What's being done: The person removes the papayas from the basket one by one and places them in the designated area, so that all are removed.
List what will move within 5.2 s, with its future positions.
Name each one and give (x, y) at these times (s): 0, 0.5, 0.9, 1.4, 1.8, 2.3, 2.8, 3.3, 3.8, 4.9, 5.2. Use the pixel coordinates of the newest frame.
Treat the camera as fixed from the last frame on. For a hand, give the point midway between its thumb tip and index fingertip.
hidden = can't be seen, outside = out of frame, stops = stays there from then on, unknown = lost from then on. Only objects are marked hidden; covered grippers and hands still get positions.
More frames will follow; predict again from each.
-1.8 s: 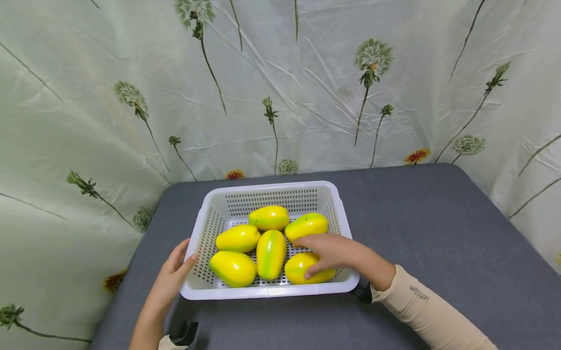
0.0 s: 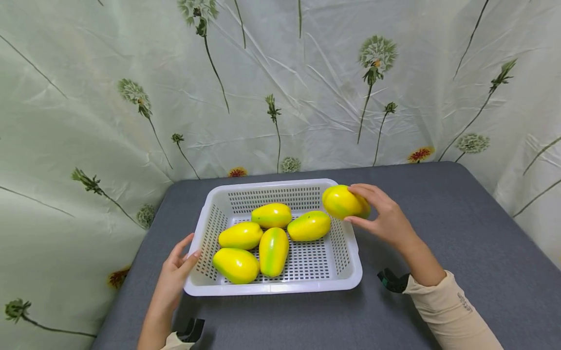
yellow-green papaya: (345, 202) (370, 200) (369, 205) (369, 204) (374, 199) (372, 204) stops
yellow-green papaya: (309, 227) (309, 227) (309, 227) (309, 227) (309, 227) (309, 227) (309, 227) (306, 228) (304, 233) (299, 216) (306, 203)
right hand: (347, 208) (368, 200) (367, 203) (368, 200) (368, 196) (334, 195) (302, 208) (296, 215) (300, 230) (299, 215) (308, 204)

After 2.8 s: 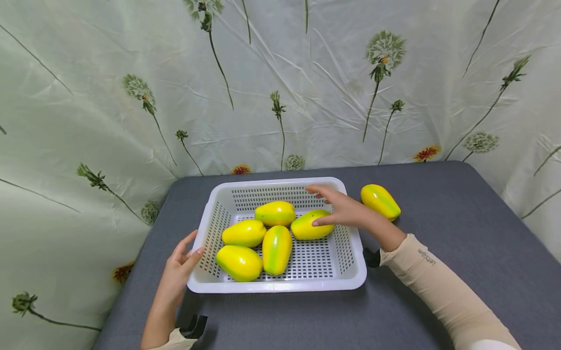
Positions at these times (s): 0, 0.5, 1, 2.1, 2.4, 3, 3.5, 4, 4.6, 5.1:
yellow-green papaya: (313, 226) (310, 227) (308, 232) (304, 215) (311, 202) (353, 181) (398, 183) (406, 196) (405, 199) (405, 201)
right hand: (307, 207) (300, 214) (304, 228) (303, 214) (312, 203) (357, 183) (402, 181) (411, 193) unknown

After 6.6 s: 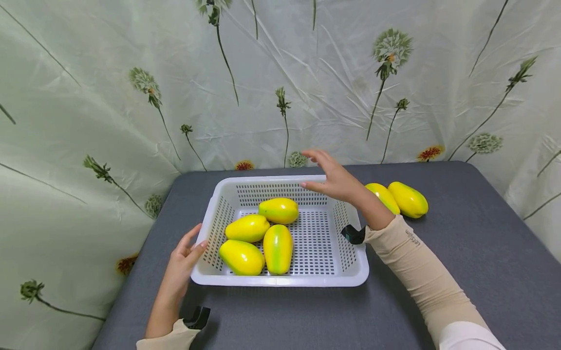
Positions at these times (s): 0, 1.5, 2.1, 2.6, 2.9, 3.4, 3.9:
yellow-green papaya: (280, 211) (279, 211) (278, 207) (278, 193) (284, 183) (299, 177) (317, 170)
right hand: (299, 168) (275, 208) (275, 205) (277, 190) (282, 182) (301, 176) (321, 171)

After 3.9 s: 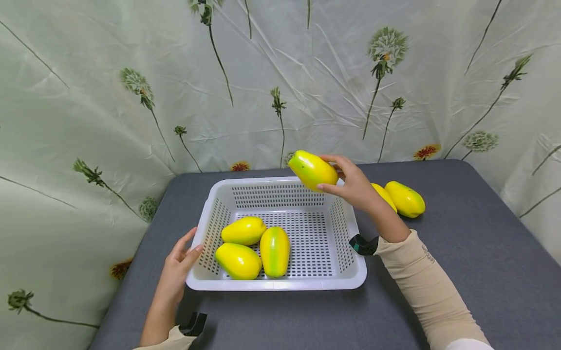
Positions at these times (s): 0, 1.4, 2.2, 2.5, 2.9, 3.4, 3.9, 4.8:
yellow-green papaya: (313, 171) (376, 210) (379, 229) (378, 229) (377, 228) (380, 223) stops
right hand: (317, 172) (381, 215) (382, 231) (382, 230) (384, 226) (381, 207) (355, 189) (278, 196)

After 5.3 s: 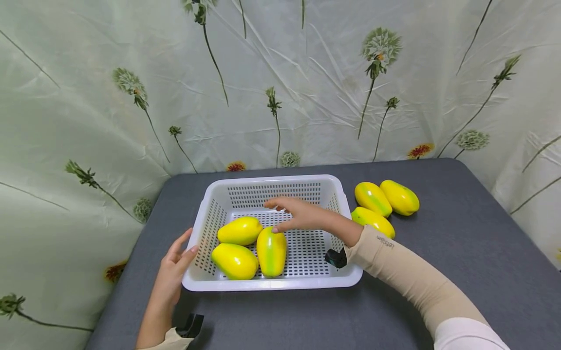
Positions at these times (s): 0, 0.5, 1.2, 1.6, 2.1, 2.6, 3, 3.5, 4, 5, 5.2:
yellow-green papaya: (272, 252) (271, 252) (276, 254) (277, 248) (275, 233) (279, 213) (288, 205) (314, 188) (351, 188) (400, 209) (404, 214)
right hand: (265, 219) (267, 241) (273, 244) (276, 238) (278, 223) (285, 207) (296, 200) (326, 190) (367, 195) (414, 218) (418, 222)

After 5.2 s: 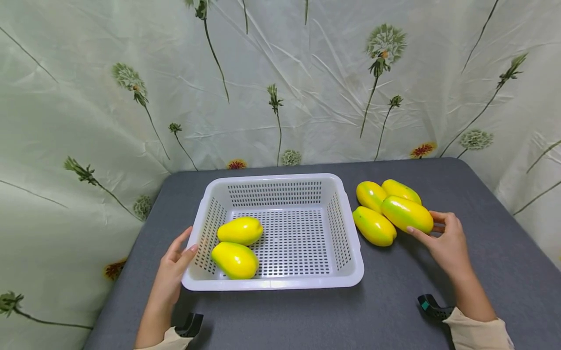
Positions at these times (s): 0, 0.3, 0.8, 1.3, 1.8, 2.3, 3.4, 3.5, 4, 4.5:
yellow-green papaya: (408, 215) (410, 220) (413, 225) (411, 231) (410, 230) (398, 233) stops
right hand: (420, 222) (424, 227) (428, 232) (426, 236) (422, 232) (426, 218) (347, 162) (335, 162) (276, 177) (244, 195)

